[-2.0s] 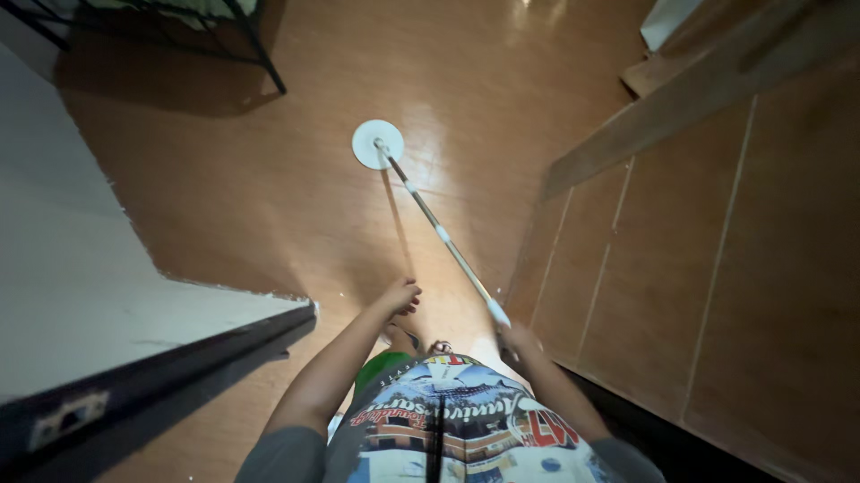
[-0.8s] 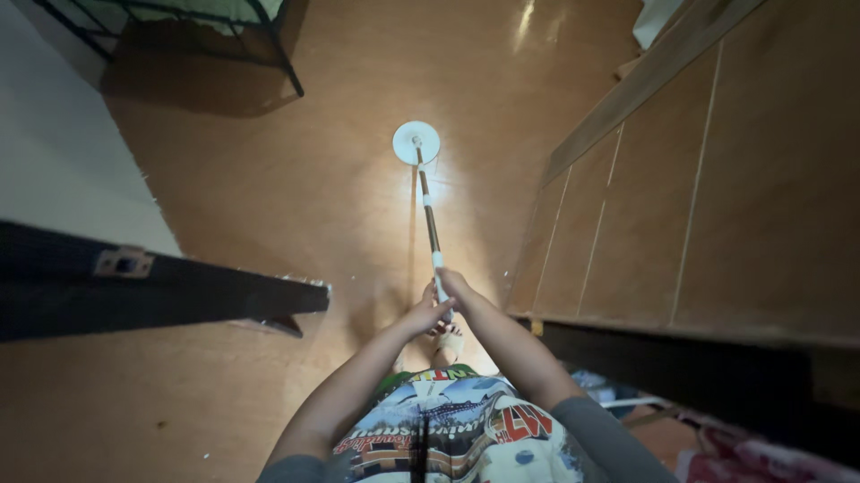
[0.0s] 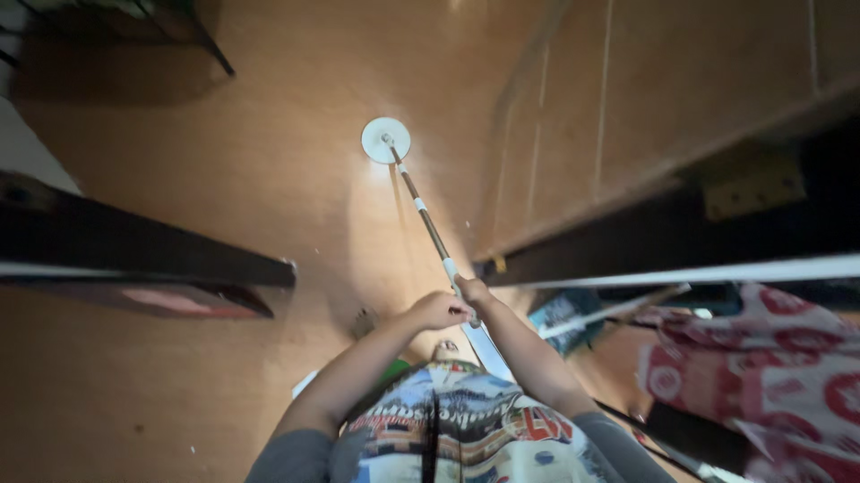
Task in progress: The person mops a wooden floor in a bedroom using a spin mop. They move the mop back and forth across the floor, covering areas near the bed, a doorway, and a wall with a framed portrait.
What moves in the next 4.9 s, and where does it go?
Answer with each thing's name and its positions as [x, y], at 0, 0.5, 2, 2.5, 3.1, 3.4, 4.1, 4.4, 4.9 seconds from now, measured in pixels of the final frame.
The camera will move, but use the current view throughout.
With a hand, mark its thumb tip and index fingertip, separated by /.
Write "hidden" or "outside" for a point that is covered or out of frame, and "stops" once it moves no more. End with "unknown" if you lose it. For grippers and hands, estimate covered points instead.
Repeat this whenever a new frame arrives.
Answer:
spin mop with round white head: [423, 212] [469, 253] [455, 148] [469, 148] [518, 114] [552, 114] [528, 233] [533, 209] [581, 95]
left hand: [467, 321]/[470, 315] [463, 324]/[464, 314] [442, 240]/[438, 225] [453, 239]/[450, 229] [497, 203]/[492, 194] [504, 218]/[499, 198] [468, 242]/[463, 230] [456, 237]/[450, 224] [437, 229]/[429, 216]
right hand: [451, 272]/[449, 288] [524, 346]/[517, 358] [444, 187]/[435, 200] [454, 191]/[442, 199] [496, 158]/[480, 169] [539, 156]/[520, 168] [545, 314]/[537, 330] [545, 306]/[542, 320] [534, 144]/[541, 153]

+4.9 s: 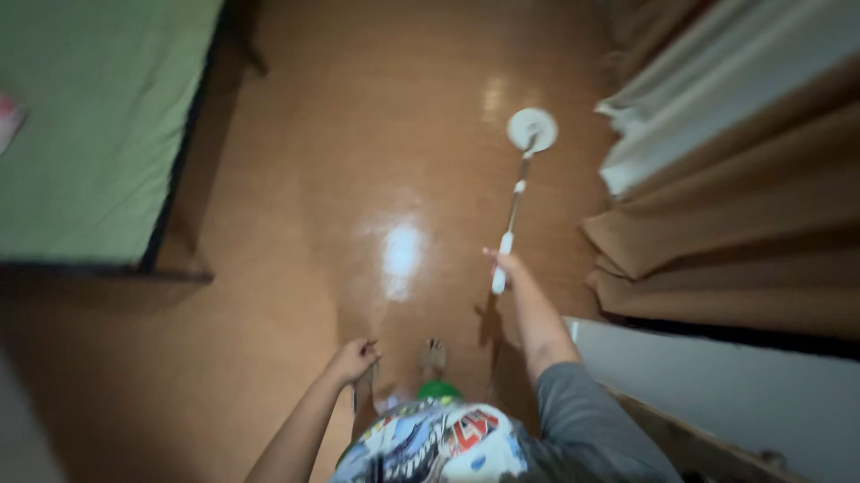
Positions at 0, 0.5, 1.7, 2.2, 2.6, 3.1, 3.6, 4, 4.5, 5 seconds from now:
spin mop with round white head: [517, 195] [490, 151] [409, 290] [369, 313] [310, 282] [289, 273] [301, 321] [260, 317] [241, 320] [220, 306]
left hand: [383, 351]/[377, 336] [391, 332]/[387, 322] [417, 348]/[412, 337] [407, 356]/[407, 352] [380, 338]/[398, 362] [323, 351]/[327, 354] [307, 446]/[311, 449] [274, 411]/[271, 418] [300, 382]/[296, 397] [296, 351]/[294, 361]
right hand: [481, 247]/[490, 255] [466, 222]/[468, 219] [499, 409]/[505, 406] [472, 405]/[475, 395] [357, 334]/[365, 338] [339, 337]/[347, 340] [307, 374]/[327, 391] [275, 369]/[278, 373] [268, 352]/[275, 359] [331, 351]/[329, 339]

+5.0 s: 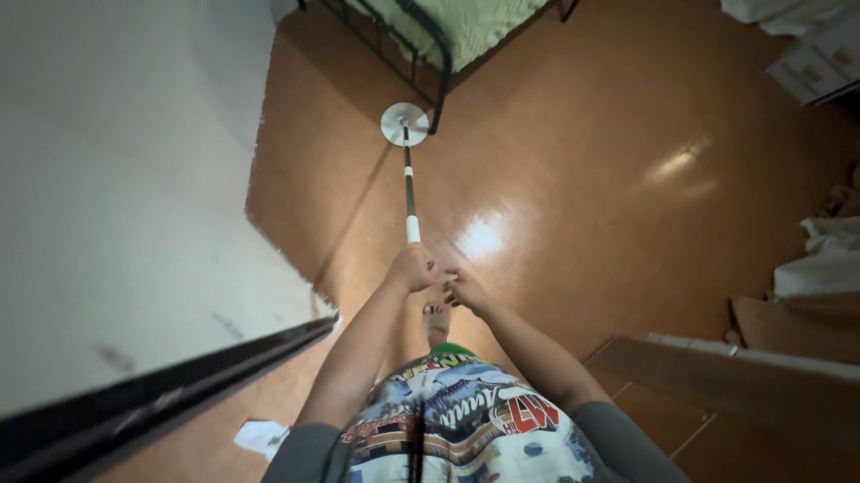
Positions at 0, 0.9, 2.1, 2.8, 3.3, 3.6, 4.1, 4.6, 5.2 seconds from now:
spin mop with round white head: [408, 180] [413, 213] [335, 223] [261, 174] [235, 144] [253, 149] [312, 199] [365, 259] [429, 264]
left hand: [435, 264]/[426, 270] [455, 317]/[443, 330] [418, 324]/[407, 334] [330, 230]/[321, 239] [317, 185]/[310, 195] [317, 190]/[307, 204] [378, 261]/[366, 266] [419, 360]/[403, 356] [436, 387]/[425, 380]
right hand: [446, 283]/[445, 271] [397, 261]/[398, 266] [364, 272]/[363, 288] [377, 277]/[378, 285] [398, 292]/[400, 298] [426, 288]/[423, 289] [399, 273]/[392, 241] [385, 313]/[378, 307] [425, 337]/[424, 326]

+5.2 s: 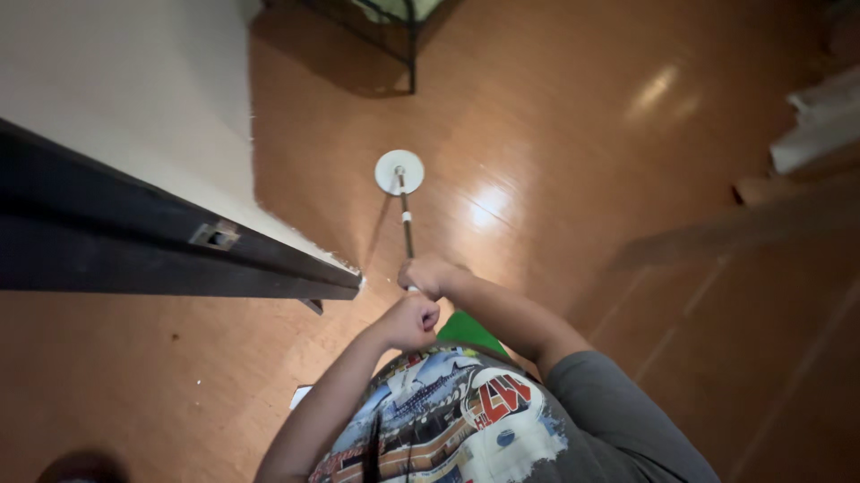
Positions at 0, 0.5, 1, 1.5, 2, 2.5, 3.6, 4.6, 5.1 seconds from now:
spin mop with round white head: [406, 223] [456, 201] [457, 171] [455, 178] [469, 207] [475, 224] [514, 255] [428, 296] [460, 277]
left hand: [429, 334]/[417, 327] [458, 313]/[455, 310] [453, 243]/[445, 240] [435, 259]/[429, 241] [402, 279]/[409, 258] [399, 301]/[424, 278] [427, 344]/[448, 335] [308, 395]/[334, 389] [365, 364]/[400, 346]
right hand: [418, 298]/[415, 288] [448, 284]/[448, 276] [432, 240]/[428, 229] [430, 250]/[433, 241] [411, 273]/[418, 270] [416, 288]/[414, 282] [442, 326]/[446, 318] [352, 364]/[359, 357] [395, 344]/[398, 337]

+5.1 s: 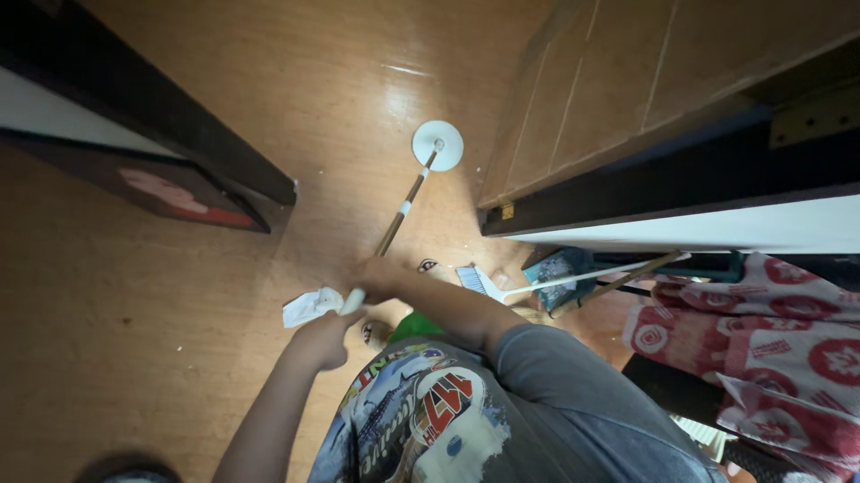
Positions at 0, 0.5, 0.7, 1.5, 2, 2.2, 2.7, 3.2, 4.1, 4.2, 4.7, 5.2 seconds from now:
spin mop with round white head: [402, 213] [411, 192] [391, 205] [366, 186] [389, 168] [393, 178] [433, 231] [404, 252] [421, 242] [420, 249] [380, 239] [349, 190]
left hand: [336, 344]/[364, 310] [364, 309]/[371, 300] [335, 329]/[341, 318] [404, 327]/[392, 315] [439, 243]/[425, 226] [440, 251]/[420, 230] [408, 294]/[405, 280] [370, 325]/[371, 318] [515, 325]/[501, 325] [510, 335]/[496, 337] [440, 327]/[431, 332] [386, 244]/[381, 247]
right hand: [361, 300]/[361, 293] [372, 275]/[370, 261] [337, 295]/[339, 281] [371, 279]/[362, 276] [418, 215]/[409, 231] [426, 217]/[417, 227] [513, 282]/[500, 278] [475, 297]/[464, 295] [453, 283]/[449, 288] [453, 295]/[449, 301] [402, 280]/[400, 290] [418, 236]/[418, 231]

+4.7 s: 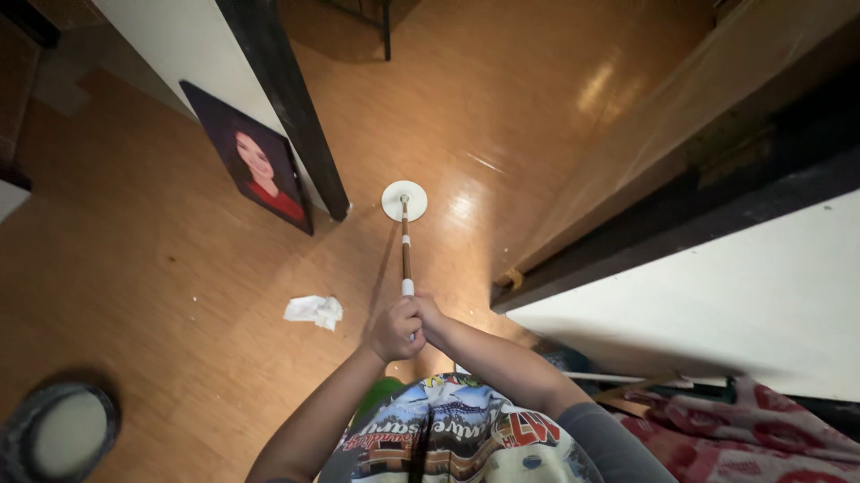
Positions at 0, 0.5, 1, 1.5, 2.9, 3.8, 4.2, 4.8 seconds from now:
spin mop with round white head: [406, 247] [400, 203] [412, 221] [420, 263] [464, 225] [470, 268] [459, 263] [486, 238]
left hand: [421, 331]/[412, 330] [408, 256]/[403, 257] [432, 275]/[425, 274] [486, 322]/[486, 316] [475, 291]/[472, 291] [469, 358]/[470, 359] [441, 364]/[436, 364] [491, 320]/[491, 318]
right hand: [407, 295]/[402, 301] [437, 267]/[438, 266] [455, 300]/[450, 289] [448, 298]/[437, 292] [454, 280]/[452, 269] [449, 331]/[448, 318] [424, 341]/[431, 332] [463, 293]/[467, 290]

